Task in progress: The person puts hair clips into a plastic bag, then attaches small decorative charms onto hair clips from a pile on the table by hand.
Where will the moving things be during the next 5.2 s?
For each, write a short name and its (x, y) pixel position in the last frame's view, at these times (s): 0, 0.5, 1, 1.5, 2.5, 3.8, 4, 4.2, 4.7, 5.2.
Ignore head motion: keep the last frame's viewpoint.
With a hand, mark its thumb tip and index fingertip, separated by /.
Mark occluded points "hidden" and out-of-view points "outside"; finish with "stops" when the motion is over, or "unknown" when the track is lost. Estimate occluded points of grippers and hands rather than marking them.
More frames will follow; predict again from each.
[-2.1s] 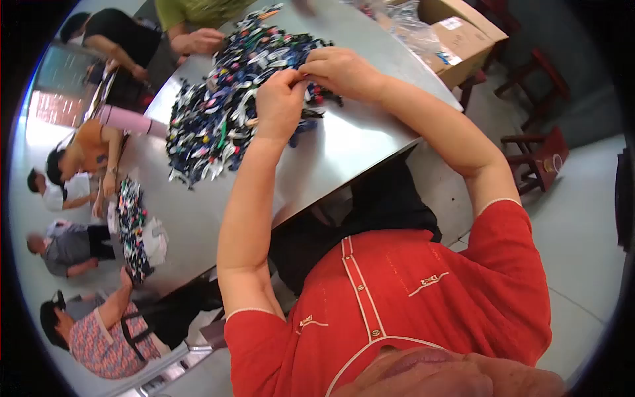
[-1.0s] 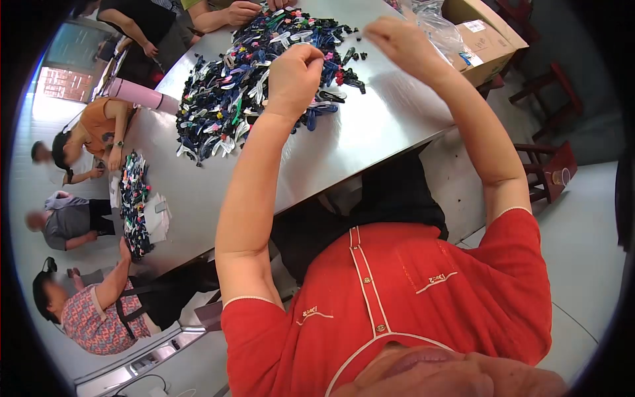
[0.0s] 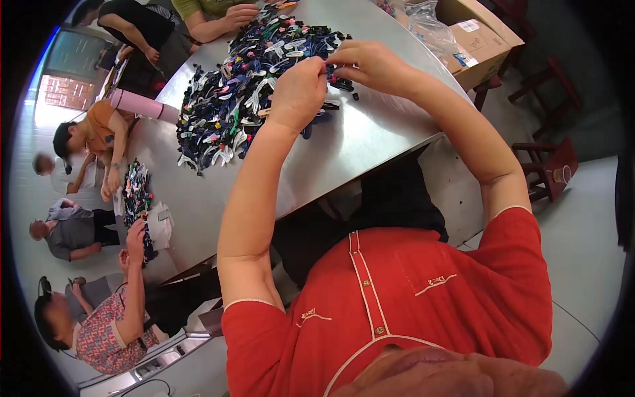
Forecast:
dark blue snap hair clip: (328, 64) (356, 46) (370, 38) (398, 26) hidden hidden hidden hidden hidden hidden
black snap hair clip: hidden hidden (345, 96) (345, 96) (431, 19) hidden hidden hidden hidden hidden
grey snap hair clip: hidden hidden hidden hidden hidden (309, 100) (326, 89) (347, 91) (356, 83) (421, 22)
tan rectangular hair clip: (265, 112) (265, 112) (265, 112) (265, 112) (265, 112) (265, 112) (265, 112) (265, 112) (272, 106) (279, 101)
left hand: (324, 73)/(321, 74) (354, 74)/(335, 43) (337, 107)/(318, 71) (332, 108)/(322, 74) (326, 108)/(321, 108) (302, 103)/(303, 99) (323, 93)/(322, 82) (334, 95)/(336, 91) (268, 111)/(271, 101) (268, 111)/(267, 109)
right hand: (340, 69)/(333, 60) (364, 45)/(364, 43) (377, 35)/(377, 32) (405, 30)/(403, 27) (441, 22)/(441, 19) (431, 20)/(431, 17) (367, 63)/(354, 56) (358, 91)/(347, 87) (368, 80)/(364, 77) (426, 22)/(425, 18)

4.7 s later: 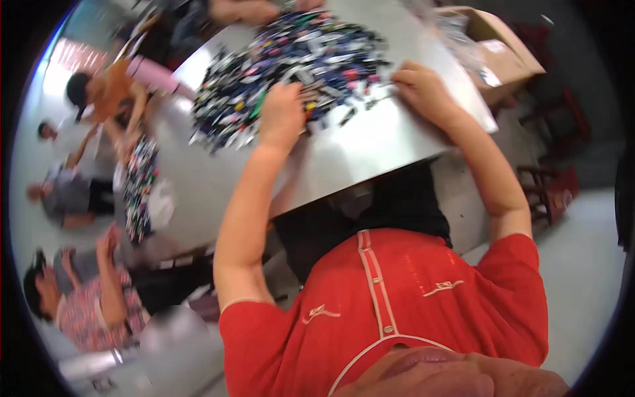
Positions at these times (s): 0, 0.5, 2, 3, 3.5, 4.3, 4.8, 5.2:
grey snap hair clip: (388, 84) (452, 36) hidden hidden hidden hidden hidden hidden
tan rectangular hair clip: (304, 93) (311, 89) (355, 89) hidden hidden hidden hidden hidden
green snap hair clip: (260, 102) hidden hidden (347, 63) (343, 77) hidden hidden hidden
brown rectangular hair clip: hidden hidden hidden hidden (325, 97) (356, 63) (372, 67) (386, 60)
left hand: (297, 98)/(301, 89) (297, 97)/(296, 96) (293, 72)/(292, 66) (337, 70)/(337, 66) (323, 107)/(318, 103) (343, 71)/(344, 66) (361, 146)/(367, 114) (325, 57)/(327, 42)
right hand: (400, 83)/(396, 79) (458, 37)/(457, 33) (365, 88)/(362, 84) (358, 67)/(347, 56) (361, 76)/(355, 69) (372, 60)/(362, 49) (385, 67)/(384, 65) (399, 62)/(399, 59)

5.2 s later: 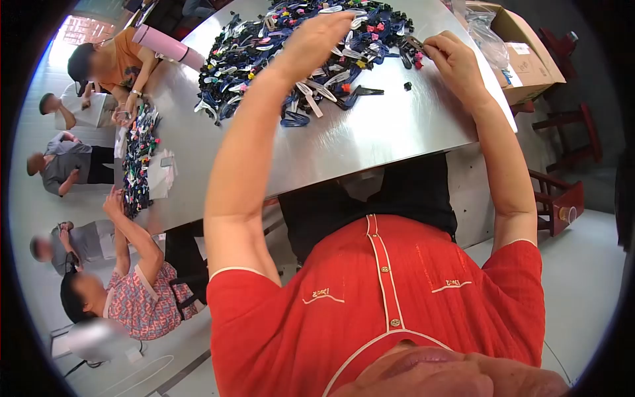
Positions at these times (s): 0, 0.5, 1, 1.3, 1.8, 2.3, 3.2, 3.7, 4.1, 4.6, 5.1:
brown rectangular hair clip: (415, 44) (413, 45) (472, 21) hidden hidden hidden hidden hidden hidden hidden hidden
beige rectangular hair clip: (311, 101) (328, 98) (350, 70) (366, 51) (400, 72) (488, 32) hidden hidden hidden hidden hidden
pale grey snap hair clip: hidden hidden hidden hidden hidden hidden hidden (359, 28) (364, 37) (482, 27) hidden
left hand: (352, 31)/(355, 16) (321, 101)/(321, 96) (316, 77)/(313, 74) (363, 57)/(359, 45) (328, 89)/(325, 82) (333, 68)/(331, 68) (358, 58)/(350, 52) (332, 59)/(332, 61) (337, 55)/(337, 55) (351, 59)/(356, 55) (379, 37)/(380, 36)
right hand: (428, 47)/(428, 45) (426, 53)/(426, 48) (477, 26)/(479, 27) (371, 54)/(360, 40) (410, 73)/(409, 67) (494, 37)/(494, 34) (377, 18)/(371, 15) (369, 28)/(367, 24) (371, 33)/(370, 31) (488, 26)/(489, 23) (441, 56)/(437, 51)

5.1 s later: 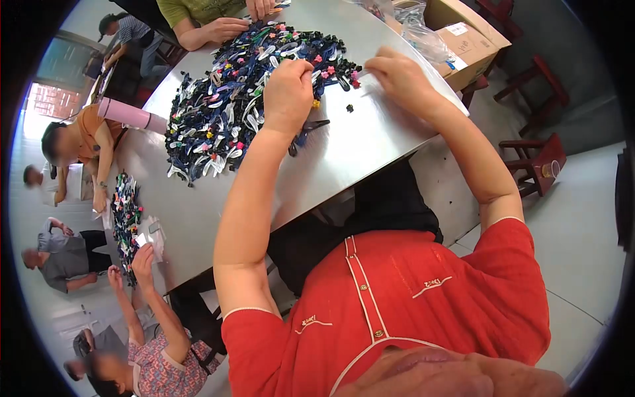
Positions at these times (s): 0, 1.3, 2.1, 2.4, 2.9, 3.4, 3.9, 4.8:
blue-grey snap hair clip: hidden hidden (313, 77) (311, 78) (369, 27) (418, 31) hidden hidden
left hand: (310, 71)/(310, 69) (310, 77)/(312, 82) (304, 101)/(300, 84) (289, 106)/(281, 92) (313, 94)/(302, 80) (268, 102)/(268, 90) (296, 105)/(294, 97) (276, 100)/(273, 97)
right hand: (372, 69)/(368, 65) (318, 83)/(320, 78) (327, 78)/(320, 69) (318, 82)/(319, 78) (382, 28)/(384, 24) (424, 33)/(424, 32) (342, 73)/(344, 71) (326, 76)/(324, 75)

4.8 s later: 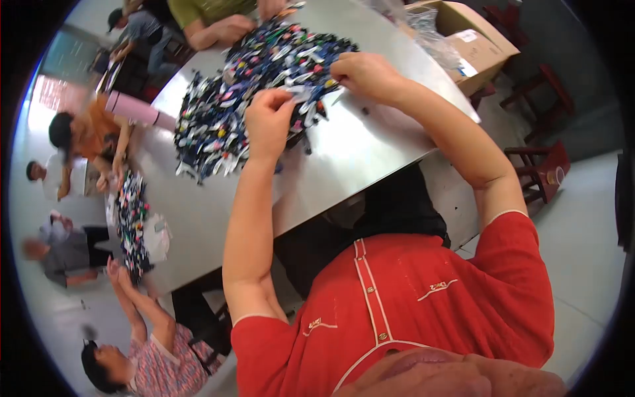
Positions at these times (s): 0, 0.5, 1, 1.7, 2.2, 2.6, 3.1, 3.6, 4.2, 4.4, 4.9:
light blue snap hair clip: (298, 96) (309, 96) (298, 89) (352, 74) (431, 29) hidden hidden hidden hidden hidden hidden
left hand: (292, 100)/(289, 98) (300, 99)/(299, 96) (307, 87)/(297, 86) (300, 88)/(299, 86) (292, 95)/(290, 96) (344, 98)/(328, 72) (336, 146)/(327, 109) (351, 104)/(328, 70) (340, 119)/(330, 83) (343, 155)/(330, 113) (337, 130)/(320, 101)
right hand: (342, 79)/(341, 77) (430, 35)/(429, 34) (358, 77)/(355, 73) (363, 72)/(360, 70) (433, 29)/(435, 28) (364, 64)/(358, 60) (343, 73)/(341, 71) (369, 48)/(368, 43) (408, 42)/(409, 38) (378, 91)/(377, 75) (355, 62)/(355, 55)

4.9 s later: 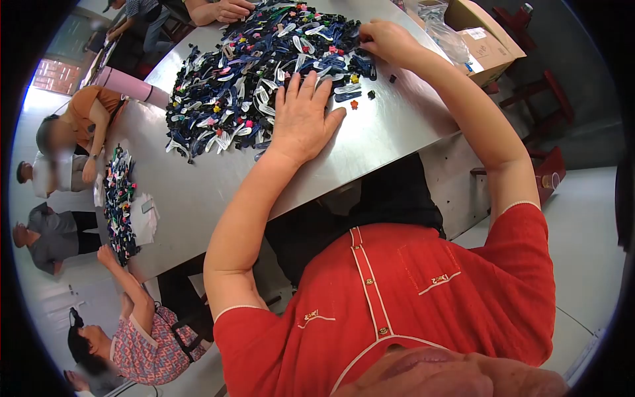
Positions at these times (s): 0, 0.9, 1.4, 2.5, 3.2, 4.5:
left hand: (341, 111)/(326, 79) (351, 116)/(334, 77) (339, 111)/(335, 79) (336, 102)/(317, 66) (323, 102)/(311, 73) (341, 81)/(336, 74)
right hand: (364, 44)/(364, 37) (328, 28)/(326, 13) (356, 84)/(352, 72) (363, 58)/(360, 52) (446, 12)/(439, 7) (395, 42)/(390, 37)

